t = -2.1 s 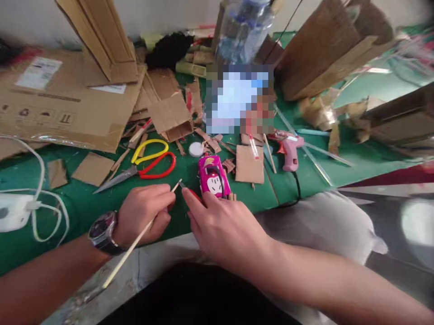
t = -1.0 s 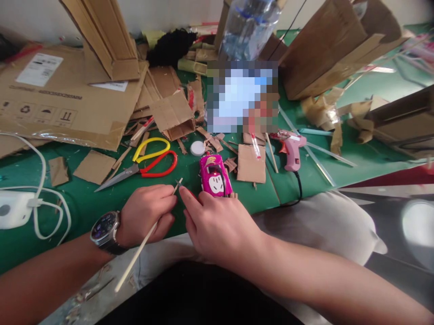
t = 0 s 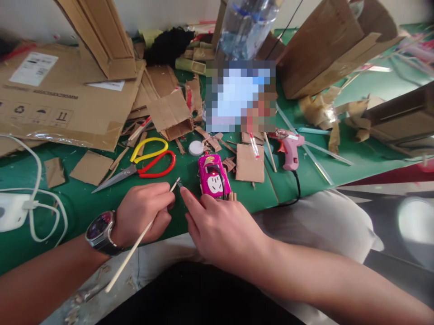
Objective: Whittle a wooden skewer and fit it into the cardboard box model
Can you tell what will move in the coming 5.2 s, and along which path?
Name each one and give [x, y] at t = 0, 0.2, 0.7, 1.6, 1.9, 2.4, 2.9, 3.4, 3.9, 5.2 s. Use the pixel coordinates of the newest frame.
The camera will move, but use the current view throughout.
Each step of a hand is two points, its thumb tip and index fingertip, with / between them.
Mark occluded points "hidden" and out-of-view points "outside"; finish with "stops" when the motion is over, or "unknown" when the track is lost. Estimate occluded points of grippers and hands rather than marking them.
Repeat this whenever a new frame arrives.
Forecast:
left hand: [166, 204]/[169, 212] [170, 202]/[170, 210] [169, 206]/[167, 213] [166, 200]/[168, 207] [167, 200]/[165, 209] [168, 203]/[165, 212] [167, 202]/[164, 212] [169, 204]/[168, 210] [169, 205]/[169, 210] [177, 199]/[169, 211]

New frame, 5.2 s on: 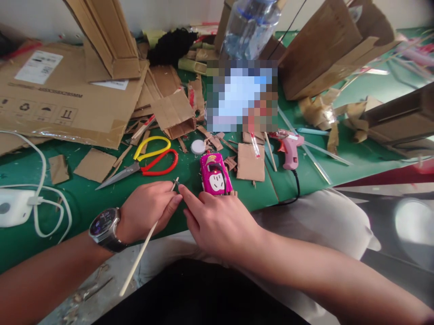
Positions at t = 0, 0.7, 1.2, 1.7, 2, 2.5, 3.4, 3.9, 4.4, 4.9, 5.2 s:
red utility knife: [191, 198] [190, 195] [190, 194] [191, 192] [191, 194] [192, 199] [191, 190] [194, 207] [191, 200] [190, 194] [192, 193]
left hand: [180, 196]/[172, 208] [180, 197]/[172, 208] [179, 197]/[172, 209] [180, 201]/[173, 212] [179, 197]/[170, 211] [171, 202]/[170, 210] [172, 207]/[173, 212] [171, 201]/[170, 208] [172, 204]/[170, 212] stops

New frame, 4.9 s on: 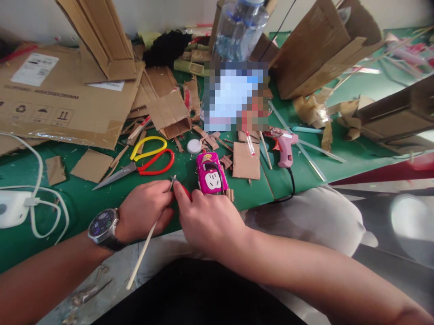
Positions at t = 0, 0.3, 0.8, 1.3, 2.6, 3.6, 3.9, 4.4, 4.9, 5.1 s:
red utility knife: [186, 192] [188, 191] [190, 204] [188, 198] [193, 200] [188, 196] [187, 192] [187, 192] [189, 189] [191, 197]
left hand: [171, 203]/[170, 208] [169, 204]/[167, 213] [169, 200]/[166, 211] [170, 202]/[170, 208] [177, 195]/[172, 201] [174, 194]/[172, 199] [177, 198]/[172, 201] [176, 198]/[173, 200] [176, 200]/[170, 207] [174, 198]/[168, 207]

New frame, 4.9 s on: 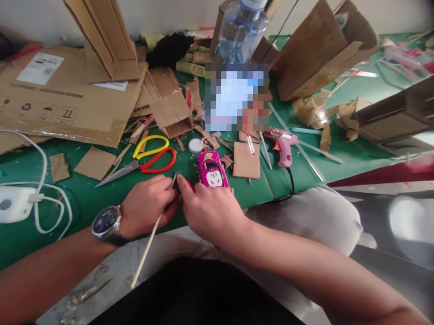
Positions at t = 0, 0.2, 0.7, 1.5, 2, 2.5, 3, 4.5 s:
red utility knife: [191, 187] [192, 195] [192, 204] [187, 194] [187, 197] [188, 201] [188, 194] [189, 197]
right hand: [189, 197]/[181, 173] [189, 197]/[184, 171] [190, 205]/[184, 180] [186, 205]/[180, 181] [186, 199]/[182, 177] [188, 205]/[182, 182] stops

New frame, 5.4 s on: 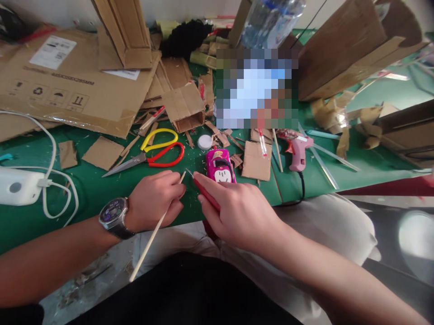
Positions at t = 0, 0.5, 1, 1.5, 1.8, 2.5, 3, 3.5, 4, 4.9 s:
wooden skewer: [157, 227] [158, 228] [157, 229] [156, 228] [159, 223] [159, 228] [161, 229] [161, 228] [159, 227] [176, 222]
red utility knife: [206, 195] [197, 200] [197, 192] [200, 198] [223, 190] [203, 205] [197, 198] [199, 193] [197, 190] [208, 201]
left hand: [176, 196]/[176, 202] [178, 196]/[175, 204] [180, 198]/[179, 203] [182, 193]/[181, 200] [180, 192]/[185, 196] [179, 197]/[177, 203] [177, 198]/[180, 201] [181, 197]/[180, 203] [180, 200]/[181, 202] [192, 197]/[188, 195]
right hand: [202, 196]/[195, 173] [197, 202]/[190, 177] [196, 200]/[189, 174] [196, 198]/[192, 171] [220, 193]/[210, 167] [199, 206]/[192, 181] [195, 206]/[191, 180] [196, 207]/[191, 180] [197, 204]/[190, 179] [206, 204]/[199, 178]

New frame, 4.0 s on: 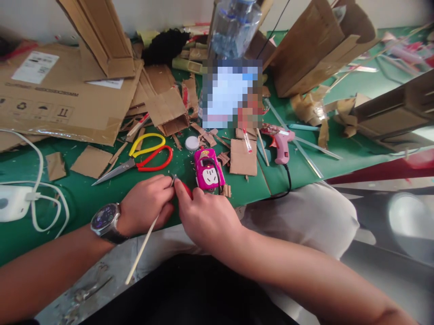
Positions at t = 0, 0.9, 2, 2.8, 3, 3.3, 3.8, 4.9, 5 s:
wooden skewer: [151, 229] [169, 223] [162, 234] [162, 234] [162, 233] [161, 234] [160, 233] [165, 239] [165, 240]
red utility knife: [186, 190] [197, 200] [197, 206] [195, 205] [194, 205] [190, 202] [189, 198] [188, 206] [187, 205]
left hand: [170, 201]/[173, 203] [183, 197]/[179, 195] [185, 200]/[176, 206] [185, 200]/[174, 207] [184, 198]/[175, 207] [182, 197]/[175, 207] [181, 198]/[174, 207] [183, 206]/[176, 212] [182, 207]/[175, 213]
right hand: [187, 203]/[179, 179] [196, 202]/[188, 178] [194, 207]/[185, 183] [192, 208]/[186, 185] [190, 207]/[186, 185] [191, 205]/[184, 184] [191, 203]/[183, 181] [193, 211]/[186, 187] [192, 209]/[186, 186]

